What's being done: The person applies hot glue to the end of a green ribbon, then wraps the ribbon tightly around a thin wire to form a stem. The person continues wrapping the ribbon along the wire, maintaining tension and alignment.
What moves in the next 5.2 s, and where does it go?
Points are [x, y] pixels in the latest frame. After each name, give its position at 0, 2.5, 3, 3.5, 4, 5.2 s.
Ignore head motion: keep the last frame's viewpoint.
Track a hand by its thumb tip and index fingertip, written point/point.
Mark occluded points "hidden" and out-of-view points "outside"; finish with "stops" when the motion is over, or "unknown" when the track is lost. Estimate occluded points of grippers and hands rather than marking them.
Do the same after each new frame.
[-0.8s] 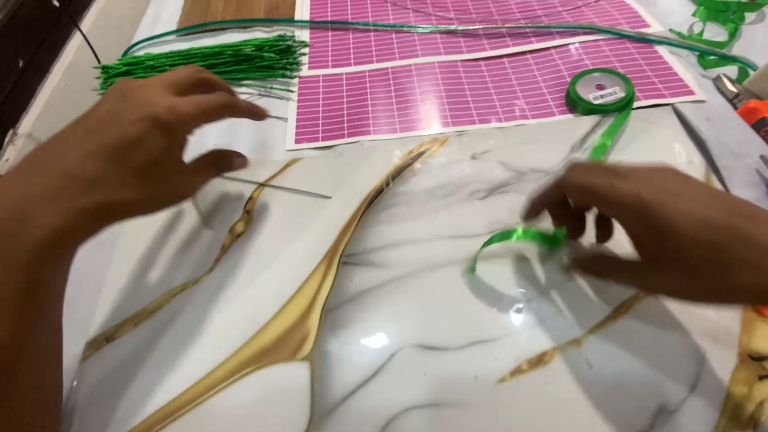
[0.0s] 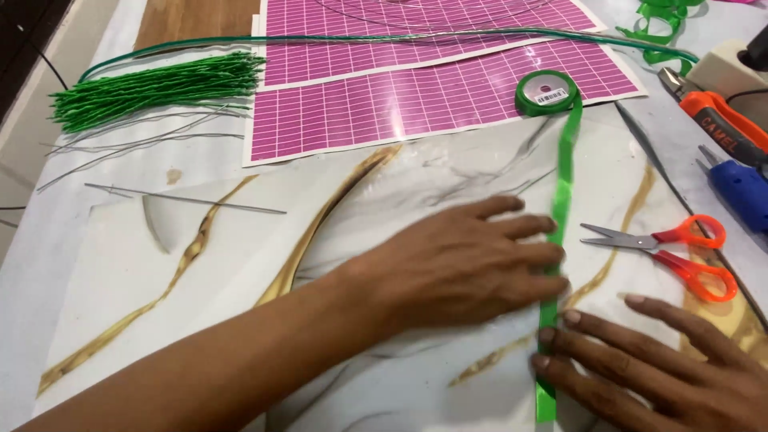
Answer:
green satin ribbon on a spool: [560, 210] [517, 190] stops
blue hot glue gun: [742, 192] outside [688, 298] [673, 297] [670, 300] [669, 303]
left hand: [532, 297]/[553, 289] [498, 251]/[542, 252] [500, 250]/[545, 253] [496, 253]/[542, 255] [495, 254]/[543, 260] [502, 257]/[540, 263]
right hand: [595, 395]/[539, 353] [758, 308]/[705, 241] [691, 330]/[673, 321] [670, 323]/[722, 399] [665, 333]/[707, 384] [667, 335]/[711, 384]

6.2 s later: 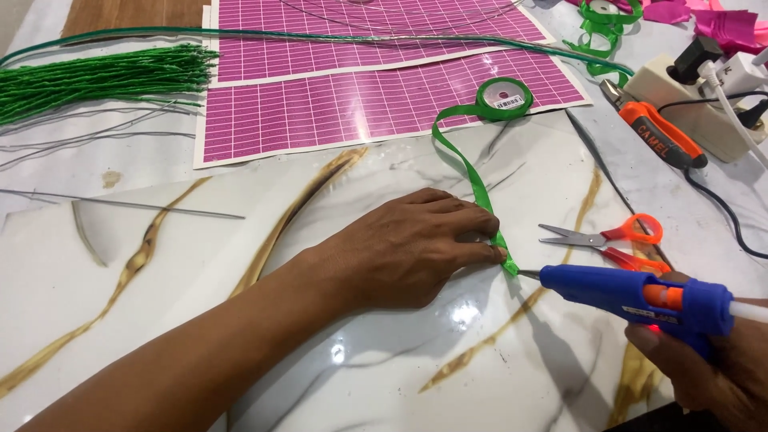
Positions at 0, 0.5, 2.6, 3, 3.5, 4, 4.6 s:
blue hot glue gun: [636, 296] [624, 291] hidden [624, 279] [607, 276] [592, 256] [661, 295]
right hand: [640, 332]/[651, 293] [627, 320]/[652, 353] unknown

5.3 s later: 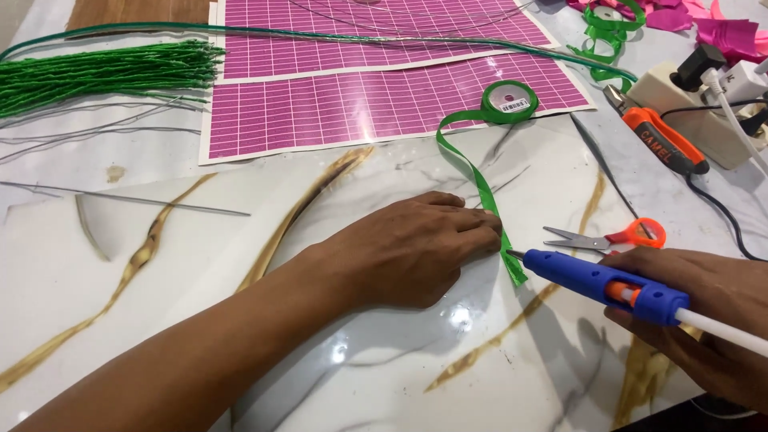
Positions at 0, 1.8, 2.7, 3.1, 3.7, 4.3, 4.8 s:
green satin ribbon on a spool: [485, 193] [487, 193] [459, 195] [470, 187] [485, 208] [499, 175] [457, 205]
blue hot glue gun: [604, 284] [689, 258] stops
thin straight metal wire: [125, 198] [125, 198] [125, 198] [125, 198] [103, 217] [136, 277] [210, 270]
left hand: [466, 248]/[502, 246] [453, 248]/[494, 243] [406, 117]/[422, 135] outside [206, 218]/[209, 220] [255, 223]/[277, 226] [313, 211]/[314, 220]

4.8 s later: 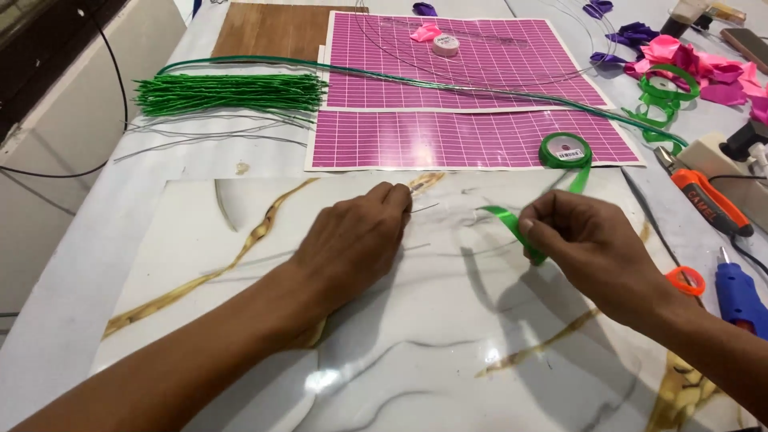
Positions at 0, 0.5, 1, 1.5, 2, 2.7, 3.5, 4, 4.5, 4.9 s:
green satin ribbon on a spool: [516, 226] [470, 226] [468, 226] [467, 229] [471, 233] [471, 234] [466, 237] stops
thin straight metal wire: [318, 244] [336, 251] [330, 252] [329, 252] [331, 250] [338, 248] [339, 238] [337, 226] stops
left hand: [391, 214]/[391, 221] [415, 214]/[420, 213] [407, 217]/[432, 190] [419, 221]/[441, 192] [424, 226]/[443, 196] [420, 226]/[432, 194] [423, 226]/[437, 191] [423, 222]/[440, 193] [422, 222]/[442, 198] [422, 218]/[443, 199]
right hand: [522, 225]/[520, 235] [477, 227]/[476, 229] [477, 232]/[473, 231] [477, 233]/[472, 236] [480, 236]/[474, 239] [481, 236]/[476, 241] [478, 240]/[474, 248] [475, 246]/[473, 253] [471, 252]/[470, 257] [473, 253]/[471, 260]

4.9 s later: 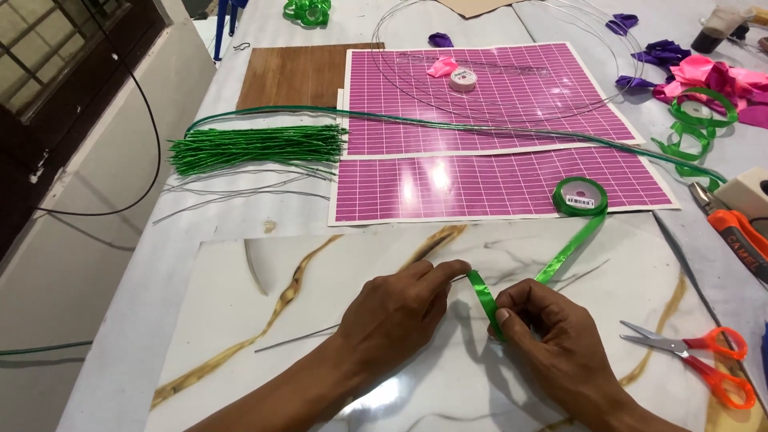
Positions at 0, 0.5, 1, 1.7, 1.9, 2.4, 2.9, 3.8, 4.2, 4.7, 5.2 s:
green satin ribbon on a spool: [486, 300] [486, 298] [500, 319] [501, 326] [497, 321] [493, 321] [494, 321] [494, 323] [502, 317] [508, 313] [515, 312]
thin straight metal wire: [362, 317] [362, 317] [361, 314] [362, 316] [360, 314] [362, 316] [361, 315] [368, 314] [388, 317] [425, 314] [453, 335]
left hand: [445, 286]/[466, 266] [440, 284]/[464, 265] [441, 284]/[464, 261] [438, 285]/[464, 264] [440, 286]/[462, 261] [439, 285]/[462, 259] [438, 284]/[463, 261] [445, 279]/[464, 262] [455, 288]/[441, 296] [458, 288]/[458, 289] [475, 291]/[485, 322]
right hand: [498, 313]/[497, 321] [500, 314]/[499, 320] [524, 293]/[501, 299] [519, 242]/[513, 212] [477, 255]/[471, 244] [465, 279]/[460, 258] [470, 279]/[462, 260] [474, 269]/[470, 271] [480, 266]/[479, 276] [487, 269]/[480, 274] [496, 278]/[487, 288]

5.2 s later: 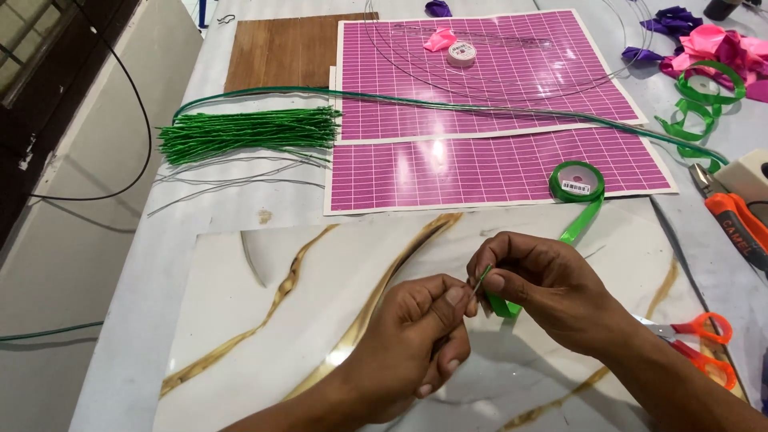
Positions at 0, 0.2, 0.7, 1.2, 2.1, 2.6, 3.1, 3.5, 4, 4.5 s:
green satin ribbon on a spool: [504, 307] [509, 308] [513, 309] [520, 312] [581, 232] [582, 230] [574, 238] [569, 230] stops
thin straight metal wire: [444, 330] [442, 343] [454, 344] [464, 349] [486, 349] [485, 351] [494, 351] [478, 350] [486, 350] [482, 345]
left hand: [465, 288]/[475, 317] [479, 293]/[476, 307] [470, 296]/[482, 322] [487, 299]/[487, 311] [498, 320]/[501, 339] [511, 332]/[503, 329] [507, 337]/[509, 345] [508, 331]/[495, 329] [507, 334]/[499, 347] [506, 330]/[485, 320]
right hand: [486, 275]/[478, 283] [483, 273]/[479, 280] [486, 279]/[480, 280] [486, 277]/[484, 282] [497, 286]/[492, 287] [487, 275]/[490, 282] [499, 284]/[492, 290] [481, 273]/[485, 279] [494, 283]/[488, 286] [481, 273]/[486, 281]

